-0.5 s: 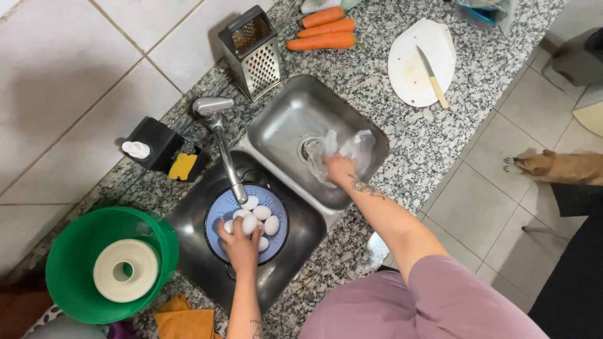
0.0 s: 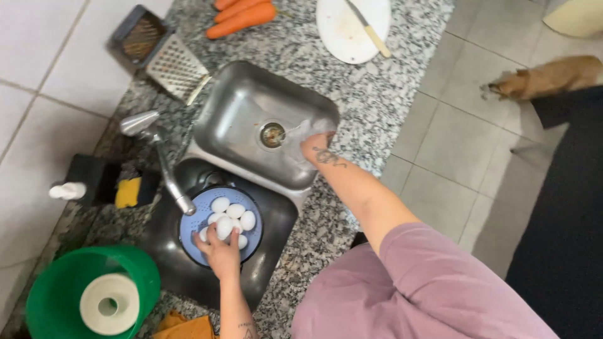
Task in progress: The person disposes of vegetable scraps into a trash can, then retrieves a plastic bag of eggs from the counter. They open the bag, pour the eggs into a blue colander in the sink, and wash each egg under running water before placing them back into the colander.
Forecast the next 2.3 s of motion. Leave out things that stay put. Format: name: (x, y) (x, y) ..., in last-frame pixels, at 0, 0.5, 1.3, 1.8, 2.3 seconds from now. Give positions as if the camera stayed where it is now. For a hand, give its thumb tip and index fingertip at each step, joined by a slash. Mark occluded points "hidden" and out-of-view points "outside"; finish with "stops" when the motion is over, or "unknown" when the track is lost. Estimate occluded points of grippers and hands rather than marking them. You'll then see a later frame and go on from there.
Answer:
clear plastic bag: (312, 137) (246, 207) (263, 301) (277, 265) (326, 138)
left hand: (237, 232)/(214, 226) (239, 239)/(252, 214) (261, 304)/(251, 287) (284, 269)/(272, 251) (321, 127)/(321, 116)
right hand: (305, 147)/(308, 144) (257, 232)/(250, 234) (274, 298)/(260, 292) (288, 282)/(279, 271) (473, 87)/(468, 83)

